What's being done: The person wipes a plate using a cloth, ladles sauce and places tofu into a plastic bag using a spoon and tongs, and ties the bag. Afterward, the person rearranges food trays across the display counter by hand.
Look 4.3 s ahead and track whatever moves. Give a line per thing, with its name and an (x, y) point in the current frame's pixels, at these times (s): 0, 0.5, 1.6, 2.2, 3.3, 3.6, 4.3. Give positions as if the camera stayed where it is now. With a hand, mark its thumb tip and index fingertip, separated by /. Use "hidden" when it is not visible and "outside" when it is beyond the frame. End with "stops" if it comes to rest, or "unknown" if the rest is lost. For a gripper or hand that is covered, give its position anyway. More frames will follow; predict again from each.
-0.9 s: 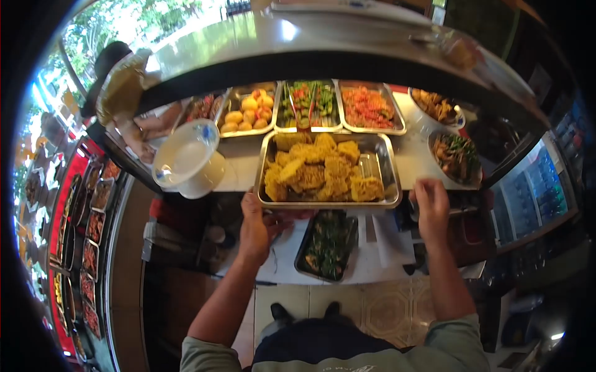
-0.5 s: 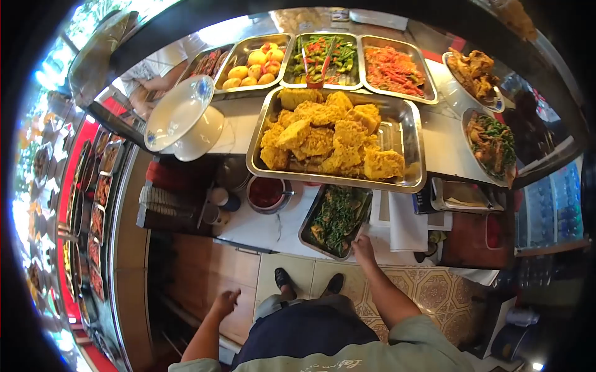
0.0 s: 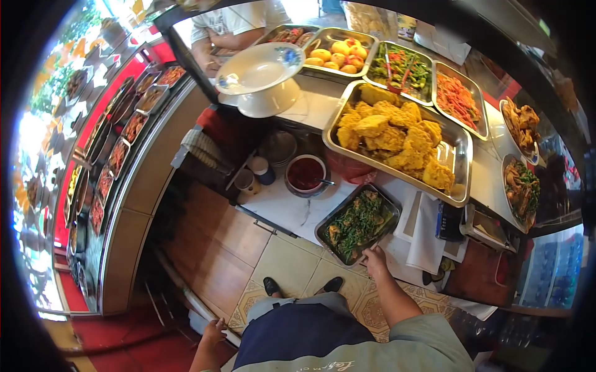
steel tray of fish with green vegetables: (359, 224) (316, 264) (114, 232) (105, 184) (109, 168) (114, 161) (120, 147)
left hand: (222, 318)/(222, 323) (208, 294)/(210, 292) (108, 251)/(110, 243) (102, 204)/(106, 199) (104, 209)/(108, 207) (110, 191)/(121, 192) (130, 153)/(138, 151)
right hand: (364, 250)/(367, 248) (337, 293)/(340, 285) (132, 238)/(131, 225) (114, 186)/(117, 174) (123, 179)/(128, 167) (129, 174)/(135, 161) (137, 160)/(146, 148)

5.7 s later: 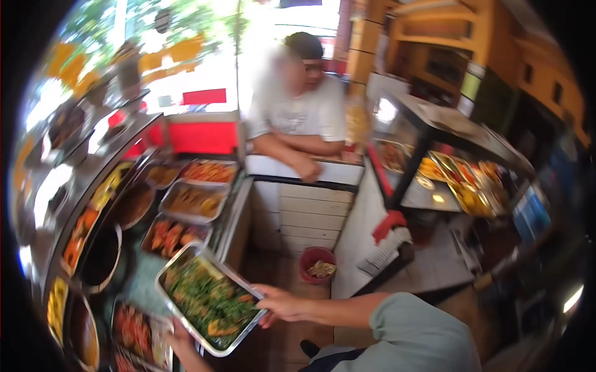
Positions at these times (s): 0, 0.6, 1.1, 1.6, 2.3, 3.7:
steel tray of fish with green vegetables: (210, 298) (187, 303) (207, 310) (209, 307) (182, 301) (159, 284)
steel tray of red chili fish with tongs: (130, 363) hidden hidden hidden outside outside
left hand: (165, 325)/(168, 317) (161, 320)/(167, 316) (171, 306)/(181, 302) (166, 316)/(180, 308) (165, 341)/(173, 339) outside
right hand: (258, 306)/(246, 291) (235, 326)/(226, 307) (249, 332)/(243, 314) (255, 330)/(245, 310) (217, 295)/(206, 285) (243, 326)/(244, 326)

